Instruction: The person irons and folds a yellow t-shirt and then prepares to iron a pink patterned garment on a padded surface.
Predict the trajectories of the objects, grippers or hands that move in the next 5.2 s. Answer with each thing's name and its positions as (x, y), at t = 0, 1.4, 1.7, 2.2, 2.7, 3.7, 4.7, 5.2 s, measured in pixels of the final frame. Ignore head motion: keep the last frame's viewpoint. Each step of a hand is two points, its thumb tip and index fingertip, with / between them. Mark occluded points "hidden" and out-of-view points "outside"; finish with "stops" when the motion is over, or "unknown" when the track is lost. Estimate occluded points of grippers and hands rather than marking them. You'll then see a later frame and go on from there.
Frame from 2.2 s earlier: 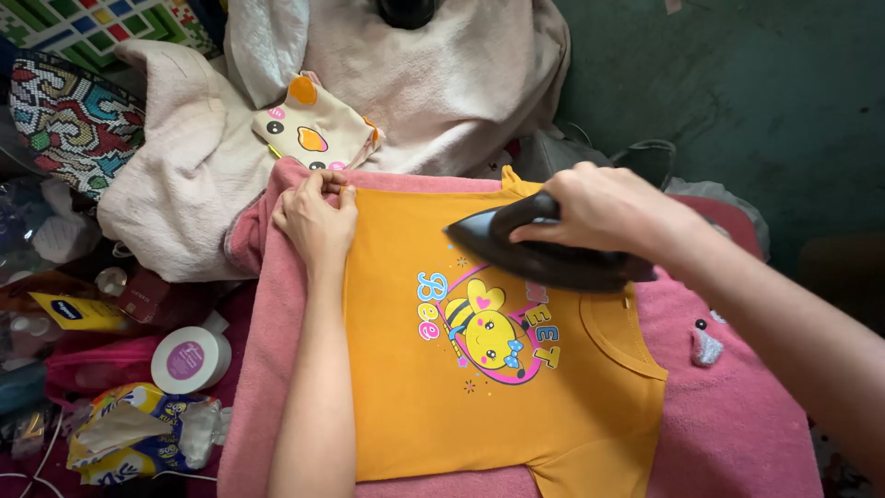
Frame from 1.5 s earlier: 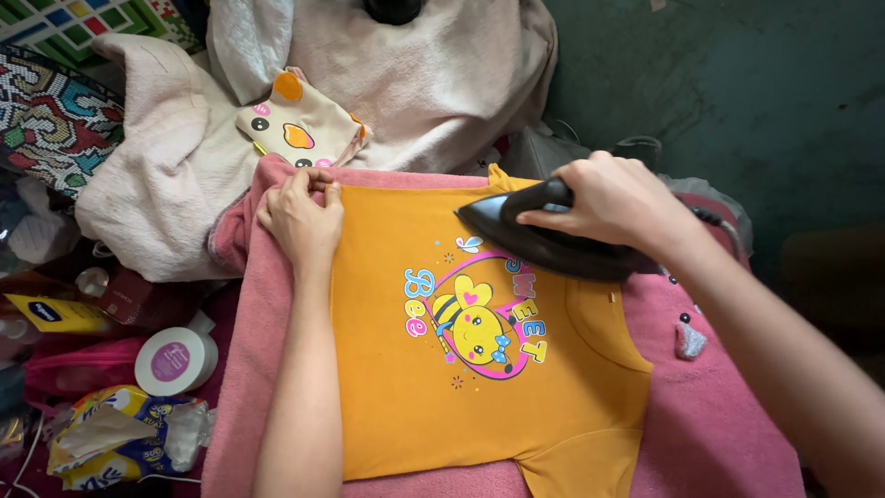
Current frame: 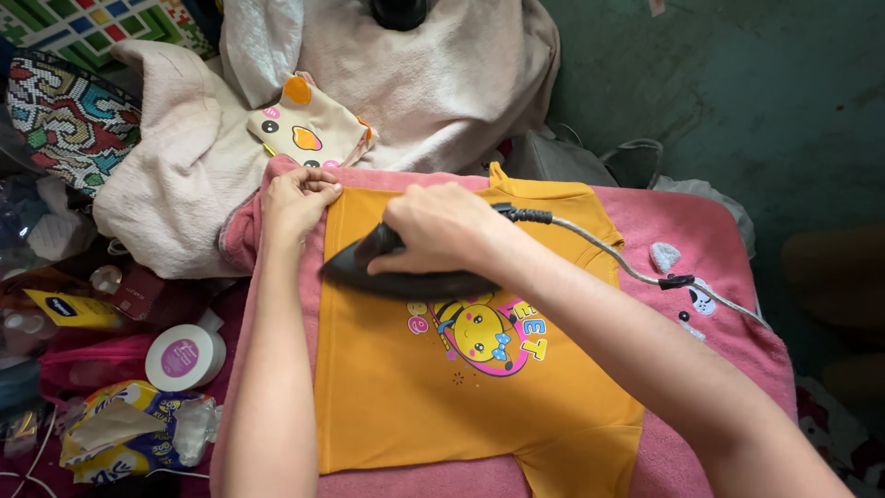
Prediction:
black clothes iron: (412, 263) (412, 341) (412, 354) (431, 406) (445, 395) (544, 396) (549, 432) (535, 461)
right hand: (374, 274)/(412, 235) (382, 380)/(421, 343) (376, 401)/(429, 362) (381, 475)/(437, 433) (398, 455)/(452, 418) (523, 411)/(569, 393) (537, 474)/(579, 446) (550, 495)/(549, 485)

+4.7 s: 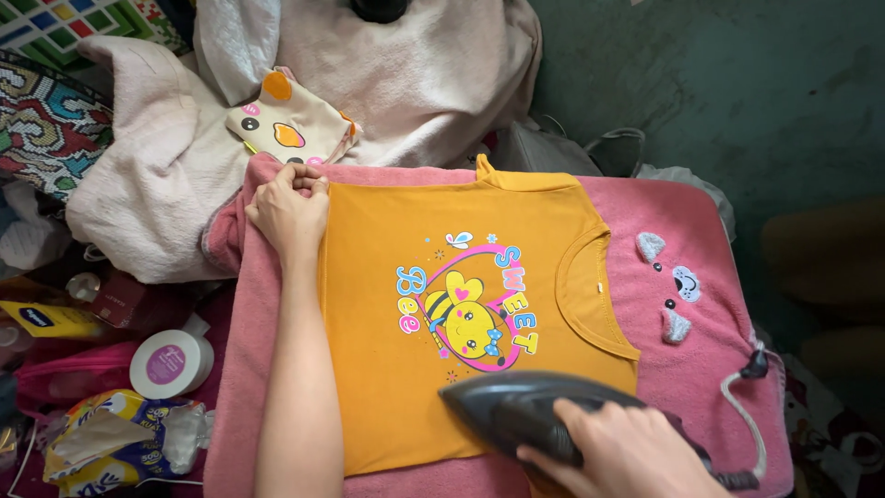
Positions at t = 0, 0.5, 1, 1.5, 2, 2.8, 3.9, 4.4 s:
black clothes iron: (546, 418) (534, 448) (601, 428) (583, 444) (576, 411) (545, 365) (515, 307) (581, 258)
right hand: (536, 460)/(576, 430) (549, 480)/(548, 470) (607, 483)/(645, 452) (609, 491)/(592, 475) (575, 447)/(612, 419) (525, 376)/(569, 356) (485, 306)/(534, 291) (552, 223)/(599, 227)

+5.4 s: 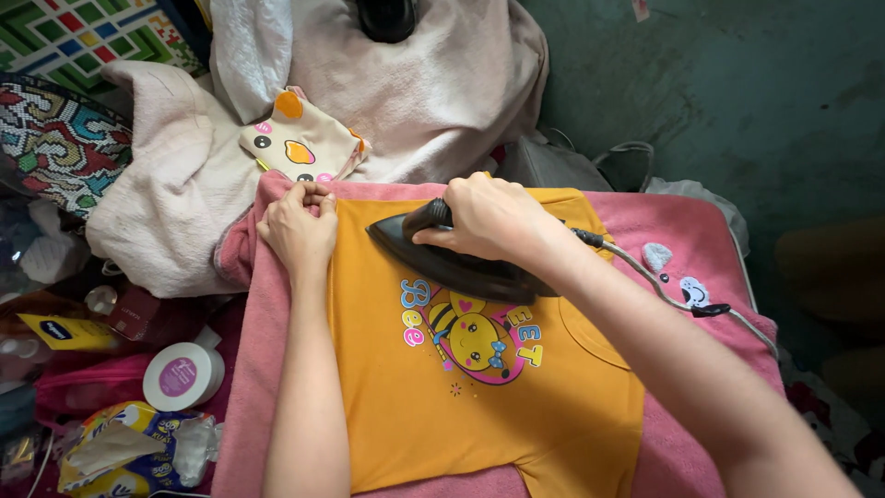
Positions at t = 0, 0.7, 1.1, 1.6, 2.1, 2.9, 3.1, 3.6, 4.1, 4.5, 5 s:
black clothes iron: (459, 253) (554, 259) (505, 255) (408, 253) (411, 265) (436, 312) (439, 310) (448, 382) (449, 296) (552, 257) (567, 255)
right hand: (419, 242)/(464, 216) (518, 235)/(547, 222) (465, 242)/(491, 221) (360, 229)/(399, 210) (363, 252)/(403, 223) (397, 303)/(451, 293) (397, 306)/(452, 296) (408, 411)/(467, 392) (406, 290)/(455, 275) (516, 227)/(537, 215) (534, 214)/(583, 212)

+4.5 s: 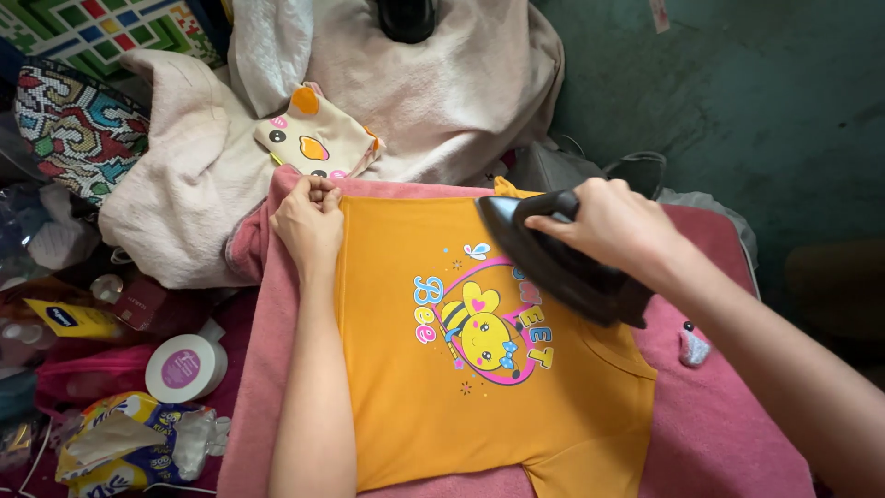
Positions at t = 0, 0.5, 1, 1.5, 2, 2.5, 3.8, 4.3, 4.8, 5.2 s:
black clothes iron: (567, 257) (583, 257) (599, 283) (589, 293) (480, 274) (484, 329) (751, 336) (751, 324) (781, 332) (781, 332)
left hand: (338, 190)/(331, 189) (337, 191)/(329, 192) (338, 191)/(330, 190) (336, 192)/(328, 189) (334, 193)/(327, 190) (336, 189)/(327, 186) (347, 193)/(338, 192) (359, 186)/(342, 185) outside outside
right hand: (533, 227)/(553, 215) (551, 215)/(599, 215) (568, 247)/(605, 246) (547, 266)/(586, 261) (429, 253)/(474, 236) (440, 331)/(484, 314) (738, 282)/(774, 299) (748, 265)/(786, 281) (631, 257)/(658, 246) (576, 213)/(604, 213)

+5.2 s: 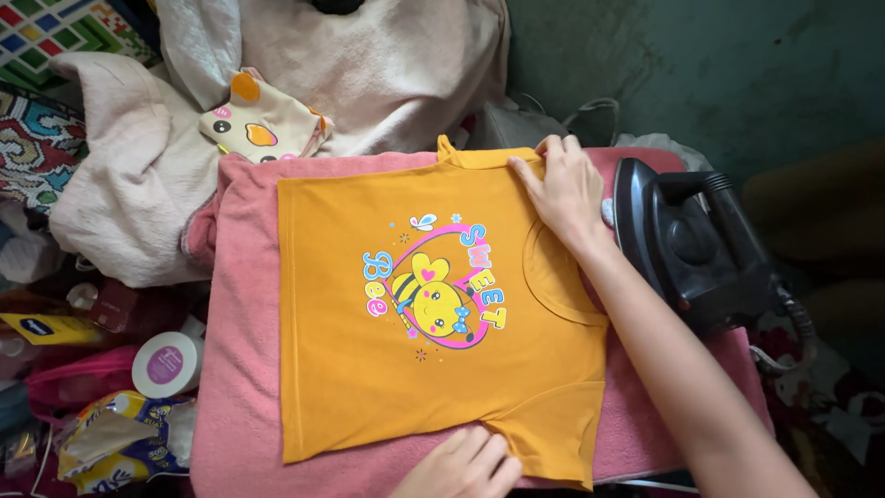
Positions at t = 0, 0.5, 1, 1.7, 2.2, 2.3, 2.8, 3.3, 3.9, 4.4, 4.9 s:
black clothes iron: (680, 249) (680, 249) (680, 249) (682, 252) (712, 230) (679, 245) (507, 327) (511, 333) (519, 332) (588, 332) (591, 338)
pink towel with bear face: (467, 318) (467, 318) (467, 318) (461, 312) (463, 311) (463, 311) (463, 311) (457, 318) (456, 313) (492, 310) (481, 303)
left hand: (499, 481)/(500, 461) outside/(484, 494) (452, 394)/(451, 383) (276, 206)/(262, 177) (287, 207)/(277, 187) (327, 209)/(321, 190) (403, 236)/(403, 227) (437, 250)/(435, 215) (493, 311)/(518, 255) (567, 303)/(583, 280) (508, 284)/(510, 237)
right hand: (512, 163)/(542, 160) (541, 182)/(554, 172) (582, 179)/(596, 171) (692, 203)/(741, 185) (726, 194)/(760, 163) (714, 210)/(739, 158) (498, 308)/(478, 258) (663, 154)/(675, 153) (679, 181)/(696, 193) (781, 184)/(796, 200) (715, 249)/(696, 253)

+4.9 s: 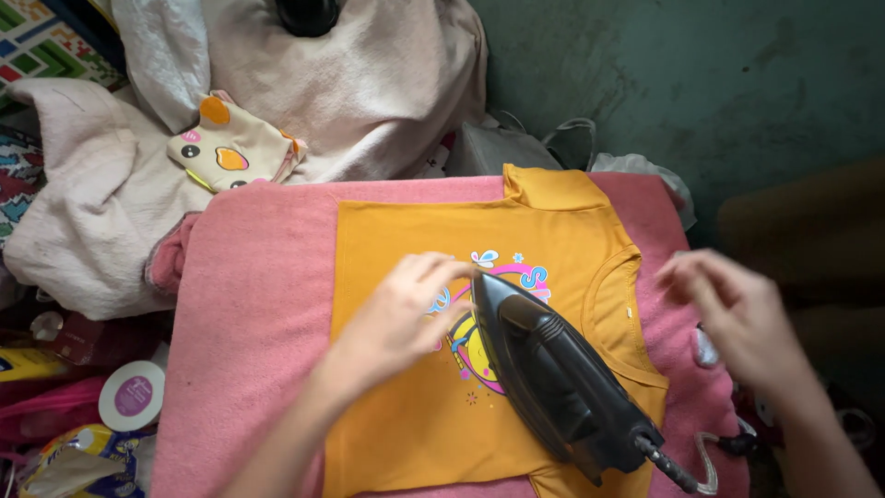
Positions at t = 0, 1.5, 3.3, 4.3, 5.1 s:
black clothes iron: (560, 376) (646, 281) hidden (617, 279) (617, 279)
yellow t-shirt with bee print: (487, 342) hidden (445, 394) (442, 302) (435, 307)
right hand: (679, 274)/(661, 277) (649, 245)/(652, 252) (690, 79)/(697, 56) (567, 370)/(571, 343) (610, 401)/(603, 380)

